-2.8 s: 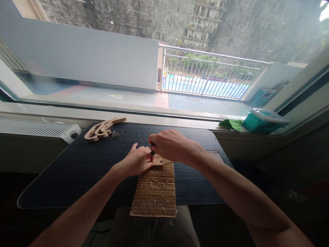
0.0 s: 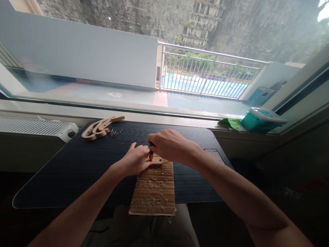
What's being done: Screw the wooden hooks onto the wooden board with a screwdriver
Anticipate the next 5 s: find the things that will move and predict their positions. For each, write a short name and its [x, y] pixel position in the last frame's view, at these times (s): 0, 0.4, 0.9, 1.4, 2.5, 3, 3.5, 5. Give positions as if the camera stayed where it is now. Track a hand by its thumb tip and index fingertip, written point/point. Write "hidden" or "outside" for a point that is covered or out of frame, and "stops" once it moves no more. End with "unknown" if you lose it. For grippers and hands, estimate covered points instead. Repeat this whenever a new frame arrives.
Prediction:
left hand: [151, 160]/[151, 163] [151, 160]/[151, 162] [151, 161]/[151, 162] [151, 161]/[150, 162] [151, 161]/[153, 159] [151, 160]/[152, 160] [150, 162]/[152, 159] [151, 163]/[151, 152]
right hand: [153, 146]/[154, 147] [155, 145]/[156, 148] [156, 147]/[154, 149] [155, 144]/[153, 146] [151, 151]/[144, 142] [156, 152]/[151, 141] [157, 150]/[151, 140] [154, 148]/[147, 137]

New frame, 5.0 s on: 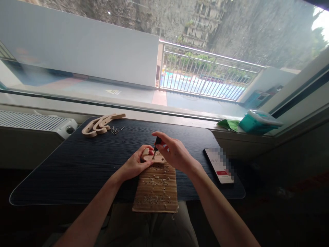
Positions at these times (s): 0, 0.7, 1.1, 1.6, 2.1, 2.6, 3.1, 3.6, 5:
wooden board: [157, 184] [164, 188] stops
left hand: [154, 161]/[153, 150] [153, 164]/[152, 156] [154, 164]/[152, 158] [155, 164]/[150, 149] [153, 162]/[154, 158] [153, 160]/[153, 163] stops
right hand: [158, 146]/[151, 135] [159, 150]/[152, 141] [160, 150]/[155, 140] [159, 148]/[154, 143] [159, 148]/[154, 144] [159, 149]/[153, 144] [157, 149]/[152, 144] [157, 146]/[153, 148] [158, 148]/[151, 142]

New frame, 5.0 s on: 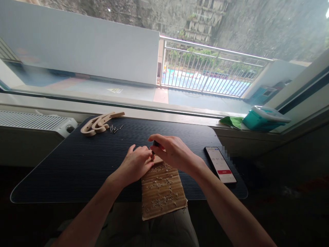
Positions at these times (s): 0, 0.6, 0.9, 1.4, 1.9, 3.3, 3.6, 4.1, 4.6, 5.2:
black-handled screwdriver: [155, 148] [155, 147] [155, 147] [155, 147] [155, 147] [168, 147] [172, 160] [168, 157] [163, 154] [163, 154]
left hand: [153, 161]/[152, 161] [152, 161]/[153, 161] [153, 161]/[153, 161] [153, 161]/[152, 161] [152, 161]/[152, 160] [153, 161]/[153, 161] [152, 161]/[155, 148] [149, 162]/[146, 161] [149, 162]/[144, 164] [148, 162]/[144, 163]
right hand: [154, 147]/[147, 140] [153, 146]/[149, 142] [153, 148]/[153, 145] [152, 145]/[157, 145] [152, 148]/[154, 147] [167, 149]/[167, 147] [174, 162]/[174, 159] [170, 159]/[168, 159] [164, 155]/[166, 149] [165, 153]/[166, 149]

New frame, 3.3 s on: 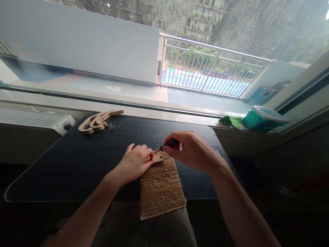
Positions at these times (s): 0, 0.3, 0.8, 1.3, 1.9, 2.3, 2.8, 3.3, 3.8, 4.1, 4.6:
black-handled screwdriver: [168, 145] [172, 159] [168, 156] [163, 153] [162, 153] [165, 150] [168, 138] [163, 156] [162, 156] [158, 155] [154, 151]
left hand: [152, 160]/[152, 159] [151, 160]/[155, 146] [148, 161]/[145, 160] [148, 161]/[143, 162] [148, 160]/[143, 162] [148, 160]/[143, 161] [148, 160]/[146, 158] [148, 158]/[152, 151] [148, 158]/[152, 148] [149, 158]/[153, 150] [152, 159]/[151, 159]
right hand: [167, 147]/[167, 146] [174, 161]/[173, 158] [170, 158]/[168, 158] [164, 154]/[166, 148] [165, 152]/[166, 148] [165, 150]/[166, 146] [170, 147]/[164, 138] [166, 156]/[162, 156] [166, 155]/[162, 157] [164, 153]/[161, 157] [158, 149]/[156, 150]

